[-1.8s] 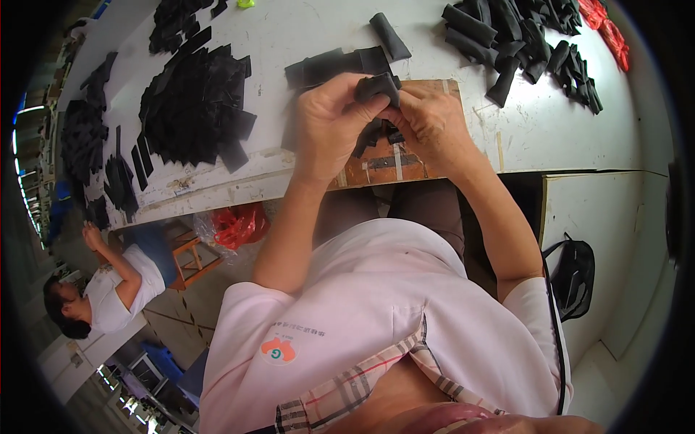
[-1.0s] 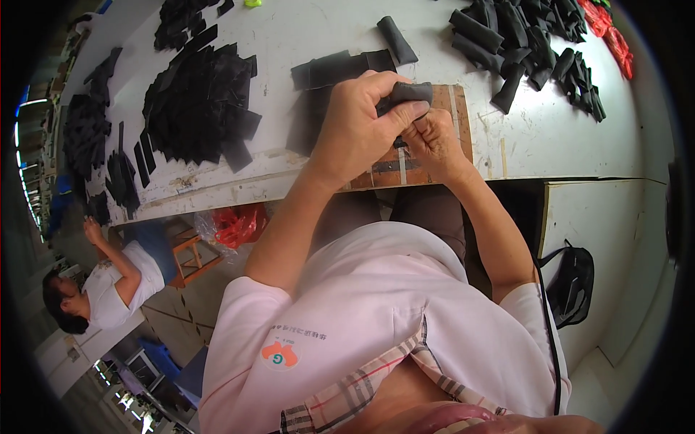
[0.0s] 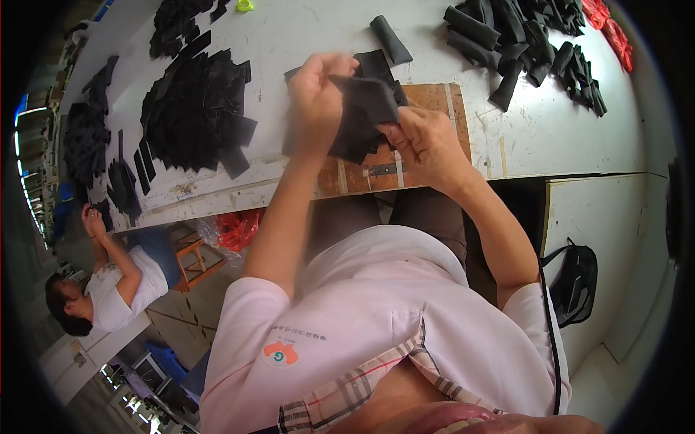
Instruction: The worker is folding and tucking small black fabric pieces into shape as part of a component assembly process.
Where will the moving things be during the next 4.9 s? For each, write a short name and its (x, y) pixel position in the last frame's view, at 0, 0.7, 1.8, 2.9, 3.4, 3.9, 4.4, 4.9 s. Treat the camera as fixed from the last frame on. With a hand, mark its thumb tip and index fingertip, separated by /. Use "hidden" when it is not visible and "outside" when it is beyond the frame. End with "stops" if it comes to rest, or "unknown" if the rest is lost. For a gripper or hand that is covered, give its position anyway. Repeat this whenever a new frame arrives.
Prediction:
black fabric piece: hidden (314, 87) (372, 154) (378, 152) (381, 135) (373, 101) (383, 111) (377, 105)
left hand: (348, 67)/(350, 64) (297, 84)/(299, 77) (365, 176)/(364, 173) (361, 162)/(362, 134) (367, 133)/(371, 117) (346, 90)/(357, 81) (373, 105)/(365, 83) (365, 116)/(367, 98)
right hand: (383, 124)/(399, 127) (383, 179)/(390, 159) (382, 177)/(398, 146) (391, 133)/(387, 145) (393, 120)/(394, 129) (385, 79)/(392, 108) (389, 94)/(391, 105) (385, 129)/(401, 128)

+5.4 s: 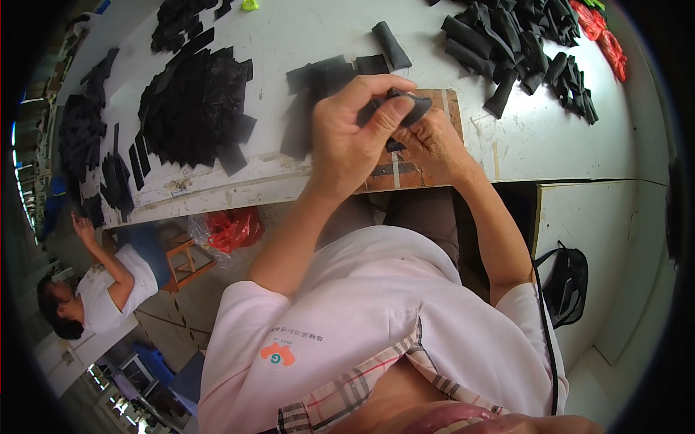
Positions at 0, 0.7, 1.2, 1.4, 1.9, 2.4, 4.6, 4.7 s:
black fabric piece: (371, 65) (374, 71) (336, 99) (378, 162) (379, 156) (388, 176) (380, 104) (376, 90)
left hand: (411, 107)/(404, 91) (366, 64)/(353, 63) (324, 84)/(333, 77) (362, 140)/(373, 128) (358, 140)/(361, 148) (383, 165)/(378, 164) (358, 94)/(373, 92) (345, 83)/(359, 76)
right hand: (386, 130)/(389, 133) (478, 38)/(441, 53) (378, 169)/(392, 151) (364, 170)/(388, 170) (387, 168)/(403, 164) (392, 177)/(396, 164) (396, 93)/(398, 118) (392, 82)/(396, 108)

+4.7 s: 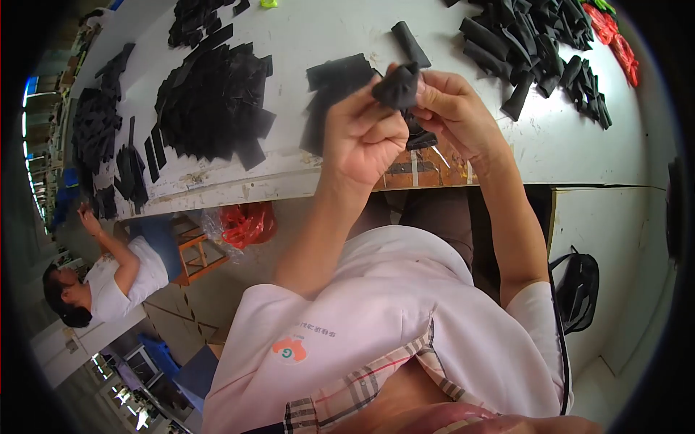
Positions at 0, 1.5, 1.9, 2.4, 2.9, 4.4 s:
black fabric piece: (396, 87) (422, 93) (422, 102) (418, 104) (415, 105) (469, 31)
left hand: (365, 80)/(379, 73) (430, 111)/(424, 91) (428, 112)/(432, 114) (409, 94)/(417, 95) (425, 106)/(427, 98) (339, 71)/(339, 70)
right hand: (412, 80)/(415, 106) (406, 123)/(412, 127) (402, 130)/(405, 131) (402, 130)/(401, 120) (403, 131)/(403, 132) (477, 22)/(470, 53)

